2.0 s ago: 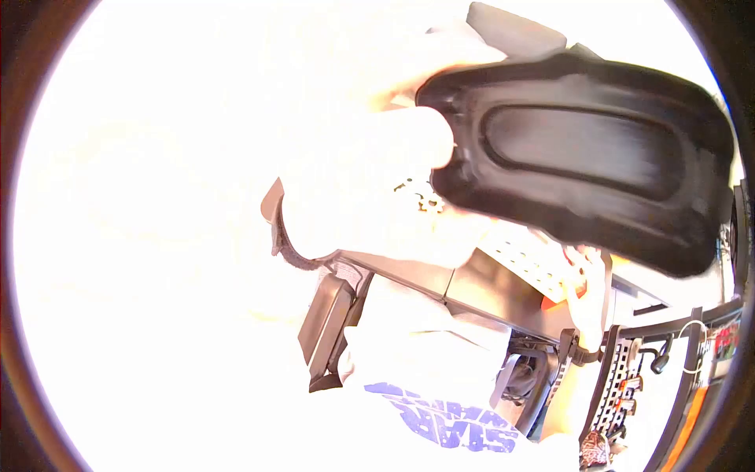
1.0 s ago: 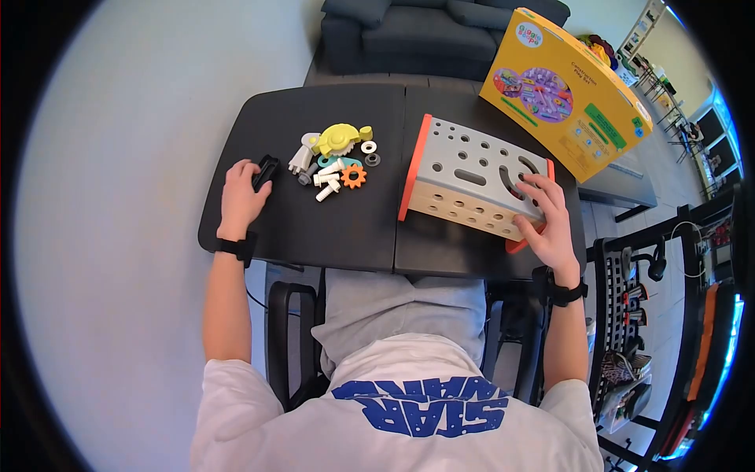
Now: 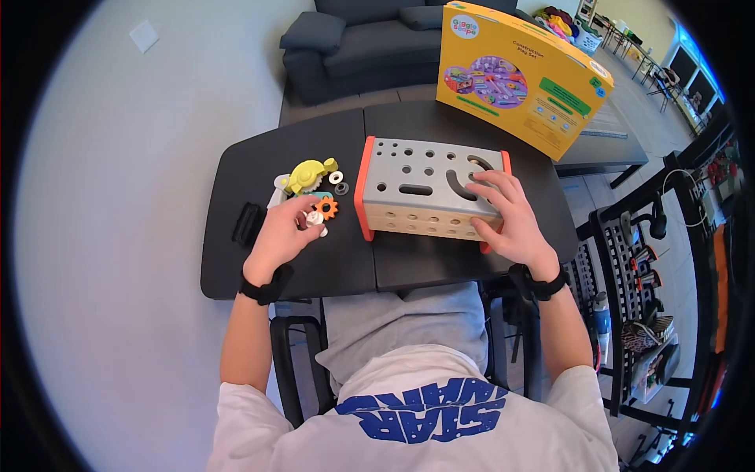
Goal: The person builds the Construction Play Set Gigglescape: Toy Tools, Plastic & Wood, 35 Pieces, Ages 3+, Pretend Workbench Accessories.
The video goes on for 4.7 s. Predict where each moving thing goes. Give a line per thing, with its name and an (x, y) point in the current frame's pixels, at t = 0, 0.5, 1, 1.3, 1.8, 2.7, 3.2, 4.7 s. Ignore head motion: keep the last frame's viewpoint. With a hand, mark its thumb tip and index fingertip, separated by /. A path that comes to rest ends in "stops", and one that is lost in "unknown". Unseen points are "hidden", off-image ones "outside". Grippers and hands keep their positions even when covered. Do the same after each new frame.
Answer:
wooden toy toolbox with red ends: (432, 192) (424, 201) (433, 216) (425, 204) stops
white toy bolt: (315, 218) (364, 185) (422, 191) (454, 195) (458, 211) hidden hidden hidden
left hand: (319, 224)/(315, 205) (377, 177)/(363, 177) (464, 188)/(429, 187) (498, 206)/(465, 192) (482, 220)/(496, 212) (484, 229)/(493, 224) (481, 225)/(488, 219) (484, 213)/(485, 205)
right hand: (480, 218)/(472, 184) (466, 242)/(457, 201) (479, 240)/(483, 186) stops

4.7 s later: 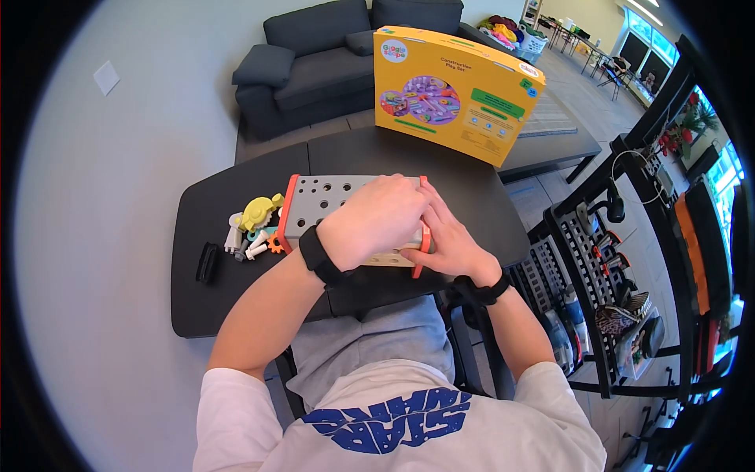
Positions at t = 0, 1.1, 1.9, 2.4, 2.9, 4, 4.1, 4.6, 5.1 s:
left hand: (408, 219)/(409, 211) (412, 239)/(425, 230) (419, 229)/(425, 219) (406, 253)/(413, 242) (406, 235)/(417, 226) (418, 232)/(420, 225) (408, 229)/(408, 222) (420, 229)/(421, 222) (418, 238)/(423, 230)

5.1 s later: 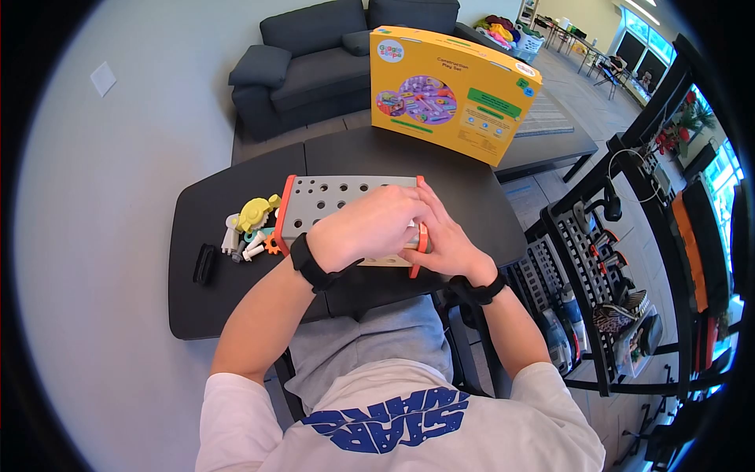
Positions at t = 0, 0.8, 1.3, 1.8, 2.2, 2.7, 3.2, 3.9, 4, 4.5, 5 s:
wooden toy toolbox with red ends: (350, 221) (351, 222) (351, 222) (351, 222) (351, 223) (352, 223) (353, 224) (352, 227) (352, 227) (360, 229) (373, 224)
white toy bolt: (412, 223) hidden hidden hidden hidden hidden (405, 238) (381, 253) stops
left hand: (412, 230)/(418, 223) (406, 234)/(407, 230) (400, 225)/(398, 221) (420, 230)/(426, 223) (404, 237)/(413, 230) (407, 231)/(408, 223) (401, 238)/(403, 230) (234, 260)/(234, 249) (236, 267)/(237, 255) (234, 265)/(239, 260) (239, 275)/(238, 268)
right hand: (404, 251)/(405, 198) (405, 251)/(404, 199) (404, 251)/(405, 200) (406, 252)/(406, 201) (405, 253)/(406, 200) (405, 252)/(406, 202) (404, 254)/(406, 206) (405, 255)/(407, 209) (406, 256)/(408, 210) (417, 250)/(413, 209) (450, 228)/(451, 206)

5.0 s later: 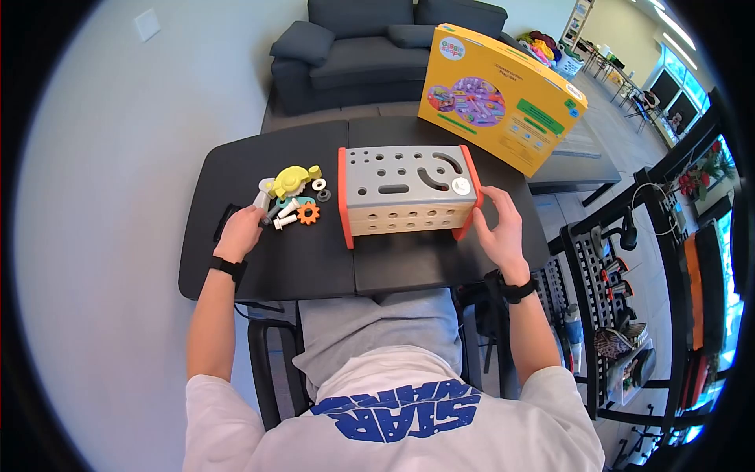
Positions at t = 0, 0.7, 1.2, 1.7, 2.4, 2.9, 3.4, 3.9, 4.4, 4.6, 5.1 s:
wooden toy toolbox with red ends: (407, 191) (410, 185) (410, 185) (410, 185) (414, 181) (424, 198) (439, 196) (432, 204) (419, 206) (416, 206) (424, 201)
white toy bolt: (461, 186) (461, 186) (461, 186) (461, 186) (473, 163) (471, 164) (436, 127) (423, 155) (415, 172) stops
gray toy bolt: (270, 216) (270, 218) (396, 238) (437, 220) (441, 207) (462, 208) (451, 160) (413, 169) (406, 188) (404, 188) (408, 184)
gray toy nut: (323, 195) (323, 195) (323, 195) (323, 195) (323, 195) (323, 195) (323, 195) (323, 195) (323, 195) (331, 188) (353, 168)
left hand: (259, 227)/(260, 219) (265, 219)/(266, 212) (393, 258)/(391, 239) (379, 220)/(378, 199) (381, 218)/(372, 190) (381, 235)/(400, 224) (385, 239)/(386, 203) (381, 252)/(374, 231) (357, 225)/(354, 212) (339, 184)/(328, 178) (339, 186)/(340, 182)
right hand: (478, 207)/(483, 187) (480, 213)/(483, 191) (406, 270)/(402, 238) (447, 232)/(445, 216) (448, 210)/(469, 224) (470, 208)/(474, 199) (502, 151)/(502, 148) (454, 127)/(458, 128) (400, 133)/(403, 134) (398, 131)/(401, 131) (409, 140)/(411, 133)

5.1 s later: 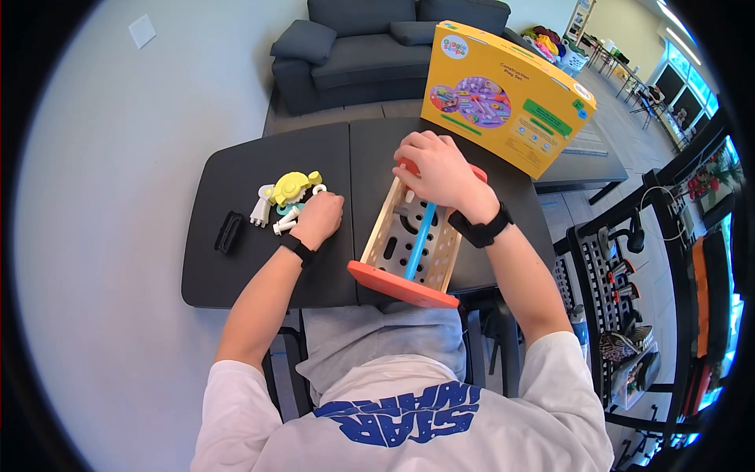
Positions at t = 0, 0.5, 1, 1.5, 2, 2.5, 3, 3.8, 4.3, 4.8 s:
wooden toy toolbox with red ends: (414, 240) (416, 235) (420, 230) stops
gray toy nut: (345, 192) (368, 178) (389, 165) (458, 172) (430, 193) (407, 210) stops
left hand: (332, 210)/(333, 206) (363, 182)/(367, 169) (383, 176)/(383, 167) (377, 188)/(376, 185) (391, 196)/(393, 193) (391, 192)/(390, 199) (388, 200)/(390, 199) (391, 197)/(394, 197) (389, 198)/(391, 195) (388, 204)/(390, 200)
right hand: (399, 169)/(402, 160) (390, 200)/(391, 176) (392, 167)/(391, 152) (457, 171)/(461, 165) (425, 207)/(429, 200) (411, 207)/(416, 204) (410, 208)/(412, 206) (406, 210)/(411, 215) (406, 200)/(408, 204) (406, 199)/(409, 204)

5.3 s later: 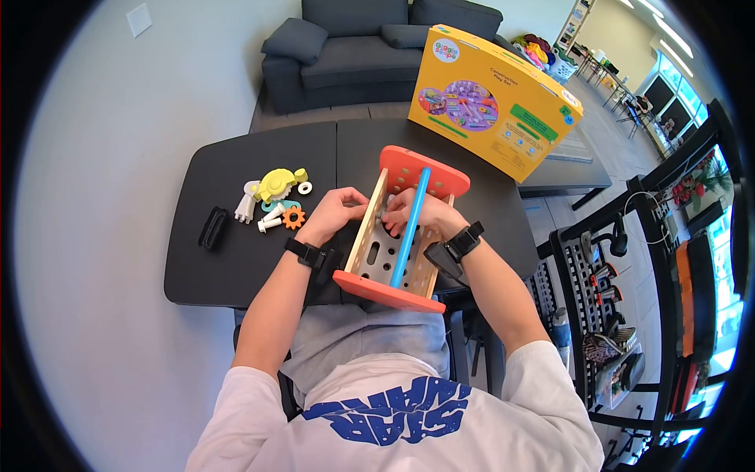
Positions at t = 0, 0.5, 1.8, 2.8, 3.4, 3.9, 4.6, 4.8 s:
wooden toy toolbox with red ends: (398, 234) (398, 234) (398, 233) (399, 233) (399, 229) (399, 225) (382, 223) (379, 220)
white toy bolt: (392, 200) (392, 200) (392, 200) (392, 200) (392, 200) (399, 196) (413, 210) (412, 210)
gray toy nut: (382, 217) hidden hidden hidden (379, 210) (383, 204) (390, 200) (389, 199)
left hand: (369, 205)/(370, 202) (368, 208)/(370, 204) (367, 209)/(371, 205) (367, 210)/(371, 204) (348, 230)/(355, 202) (334, 265)/(333, 225) (303, 213)/(319, 219) (301, 210)/(317, 215)
right hand: (384, 214)/(385, 216) (382, 217)/(385, 219) (378, 215)/(385, 222) (376, 213)/(384, 217) (429, 204)/(426, 192) (468, 170)/(461, 169) (448, 196)/(430, 202) (447, 197)/(430, 204)

